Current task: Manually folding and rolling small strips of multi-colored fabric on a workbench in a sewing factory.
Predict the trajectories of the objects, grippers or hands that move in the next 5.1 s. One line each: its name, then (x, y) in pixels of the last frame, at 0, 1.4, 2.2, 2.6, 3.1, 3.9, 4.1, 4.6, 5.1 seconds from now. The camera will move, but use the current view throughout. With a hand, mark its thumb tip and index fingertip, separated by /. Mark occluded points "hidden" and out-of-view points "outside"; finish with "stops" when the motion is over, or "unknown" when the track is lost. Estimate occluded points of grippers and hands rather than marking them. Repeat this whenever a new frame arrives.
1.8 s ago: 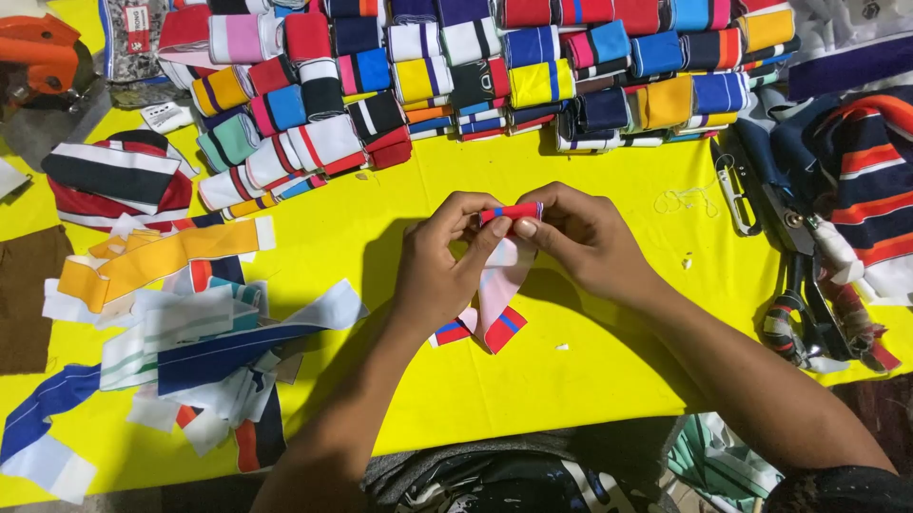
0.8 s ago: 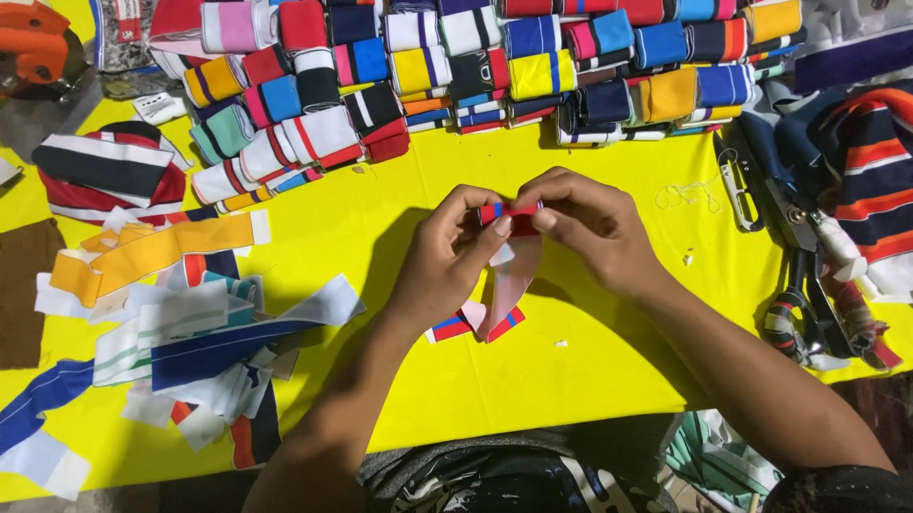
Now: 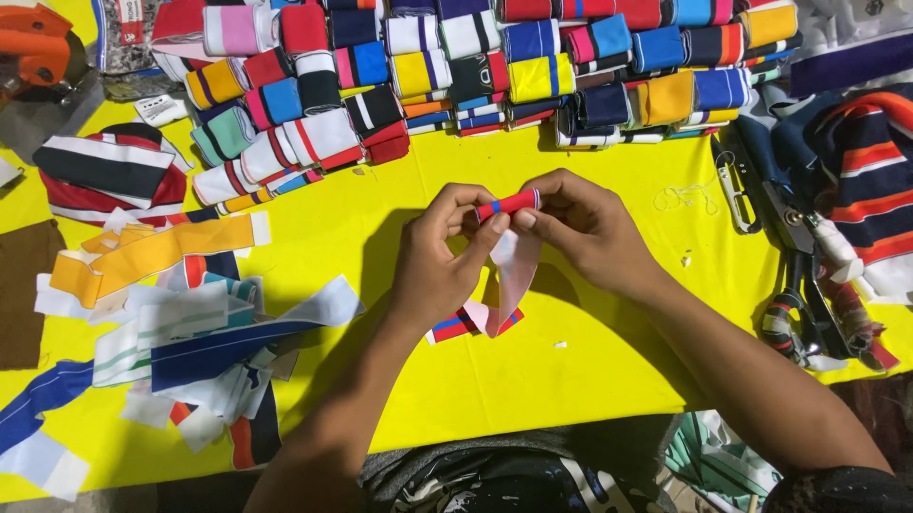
red fabric strip with blue stripe: (509, 219) (510, 222) (531, 199) (510, 216) (513, 220) (507, 213) stops
right hand: (521, 220)/(511, 201) (526, 220)/(513, 202) (557, 193)/(548, 178) (532, 221)/(518, 199) (548, 220)/(527, 200) (525, 219)/(515, 201) (525, 220)/(515, 202) (532, 216)/(522, 194) (522, 226)/(511, 182)

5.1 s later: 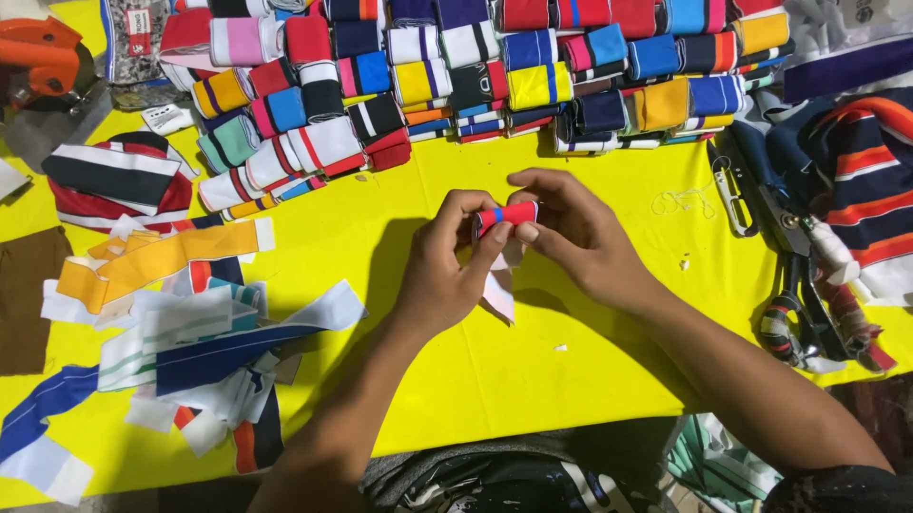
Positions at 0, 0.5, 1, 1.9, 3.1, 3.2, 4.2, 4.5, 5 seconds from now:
red fabric strip with blue stripe: (506, 221) (507, 220) (507, 230) (502, 217) (484, 209) (483, 207) (508, 214) (507, 212) (503, 220)
left hand: (506, 228)/(498, 214) (488, 220)/(494, 214) (495, 234)/(503, 219) (499, 217)/(496, 212) (480, 212)/(481, 196) (480, 212)/(482, 196) (502, 228)/(501, 215) (506, 225)/(501, 212) (496, 235)/(495, 230)
right hand: (521, 231)/(511, 187) (519, 235)/(511, 213) (531, 229)/(518, 208) (525, 218)/(510, 219) (490, 259)/(491, 179) (500, 249)/(497, 173) (542, 222)/(531, 170) (526, 223)/(520, 181) (522, 229)/(502, 215)

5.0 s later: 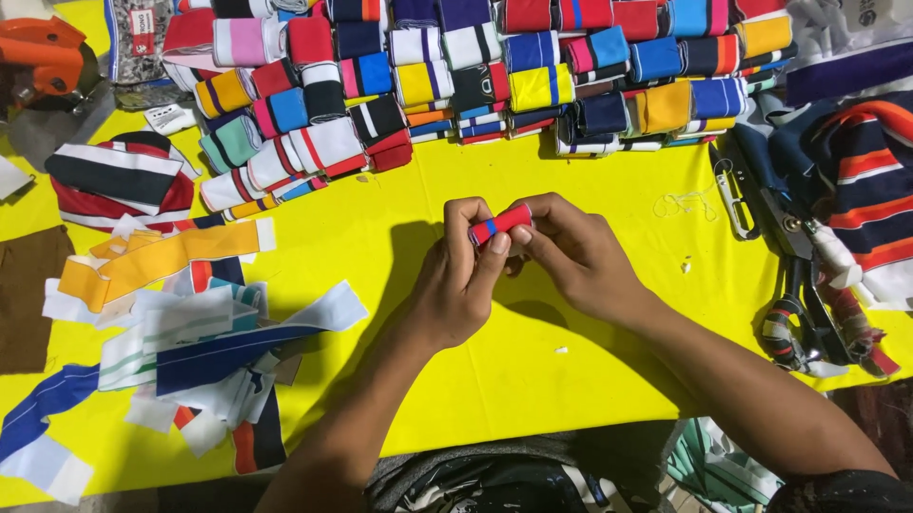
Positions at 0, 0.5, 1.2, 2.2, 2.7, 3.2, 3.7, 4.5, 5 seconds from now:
red fabric strip with blue stripe: (501, 224) (505, 212) (573, 140) (610, 110) stops
blue fabric strip with thin white stripes: (244, 349) (244, 349) (244, 349) (244, 349) (216, 378) (508, 224) (497, 239) stops
left hand: (494, 239)/(494, 233) (493, 231)/(486, 211) (497, 237)/(492, 198) (483, 284)/(502, 262) (339, 322)/(339, 320) (497, 237)/(489, 220) (495, 237)/(491, 229) (477, 229)/(486, 218) (486, 233)/(490, 219)
right hand: (520, 233)/(501, 218) (525, 225)/(512, 199) (608, 146)/(585, 130) (580, 134)/(585, 110) (512, 235)/(500, 226) (504, 255)/(502, 209) (517, 224)/(500, 224) (527, 231)/(500, 222) (512, 242)/(506, 185)

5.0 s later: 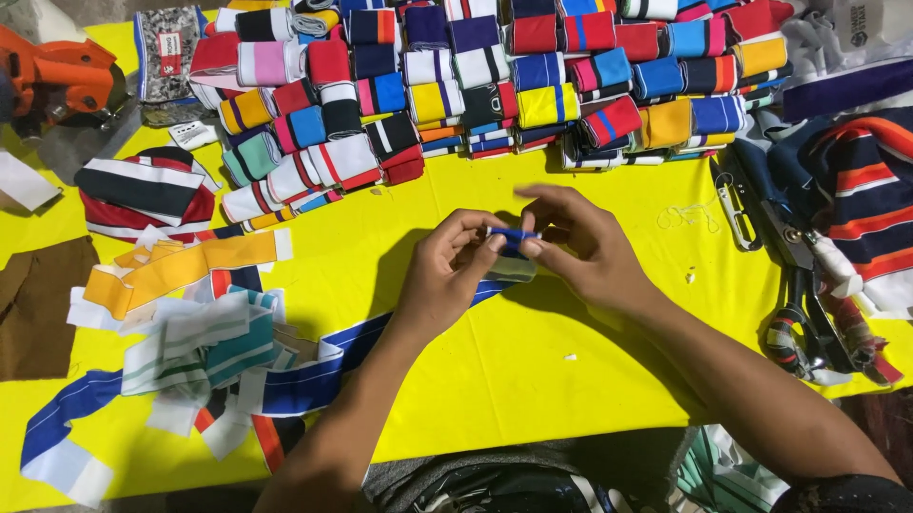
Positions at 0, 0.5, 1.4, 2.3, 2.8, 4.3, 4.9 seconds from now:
blue fabric strip with thin white stripes: (511, 247) (506, 246) (507, 245) (512, 248) (506, 253) (572, 173) (522, 243)
left hand: (499, 240)/(503, 227) (498, 241)/(500, 231) (495, 250)/(502, 231) (488, 251)/(493, 226) (471, 239)/(494, 235) (506, 245)/(488, 254) (516, 259)/(507, 242)
right hand: (524, 250)/(518, 195) (520, 253)/(514, 236) (533, 243)/(517, 226) (540, 239)/(526, 225) (536, 247)/(522, 246) (588, 169)/(586, 159) (537, 250)/(520, 232)

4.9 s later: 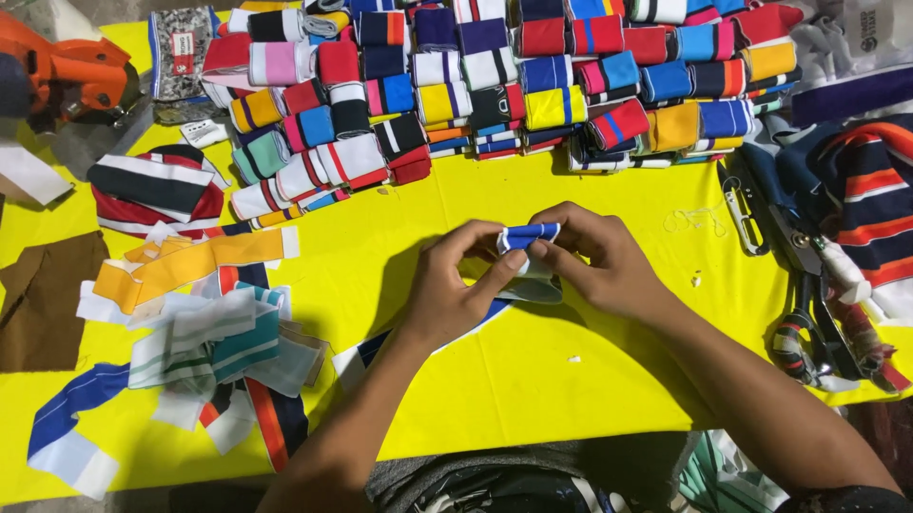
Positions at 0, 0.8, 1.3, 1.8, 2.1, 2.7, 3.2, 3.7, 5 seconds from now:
blue fabric strip with thin white stripes: (528, 242) (519, 255) (517, 249) (513, 239) (513, 241) (516, 244) (513, 242) (506, 260) (511, 245)
left hand: (522, 260)/(513, 242) (491, 251)/(508, 235) (512, 252)/(511, 229) (503, 254)/(498, 226) (505, 251)/(501, 231) (495, 250)/(505, 233) (510, 250)/(512, 227) (522, 266)/(508, 222) (507, 249)/(499, 221)
right hand: (543, 251)/(526, 232) (547, 242)/(527, 226) (538, 248)/(524, 219) (535, 253)/(518, 234) (535, 256)/(521, 234) (542, 250)/(523, 233) (524, 259)/(513, 211) (527, 273)/(504, 254) (534, 252)/(514, 232)

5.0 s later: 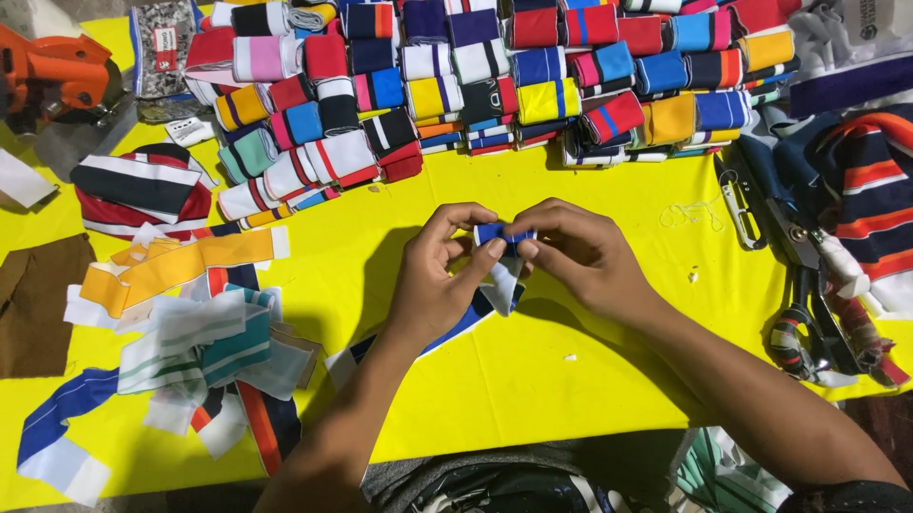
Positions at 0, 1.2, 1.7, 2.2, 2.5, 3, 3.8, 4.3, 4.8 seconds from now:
blue fabric strip with thin white stripes: (504, 244) (579, 181) (504, 236) (494, 248) (503, 249) (514, 239) stops
left hand: (498, 248)/(491, 219) (532, 307)/(545, 291) (500, 249)/(502, 231) (488, 239)/(502, 237) (517, 262)/(501, 234) (500, 254)/(498, 232) (498, 248)/(501, 236) unknown
right hand: (527, 250)/(506, 230) (598, 179)/(604, 162) (523, 241)/(501, 212) (516, 246)/(488, 206) (525, 239)/(503, 214) (533, 237)/(517, 215) (540, 245)/(518, 207) (523, 249)/(516, 229) (524, 248)/(514, 228)

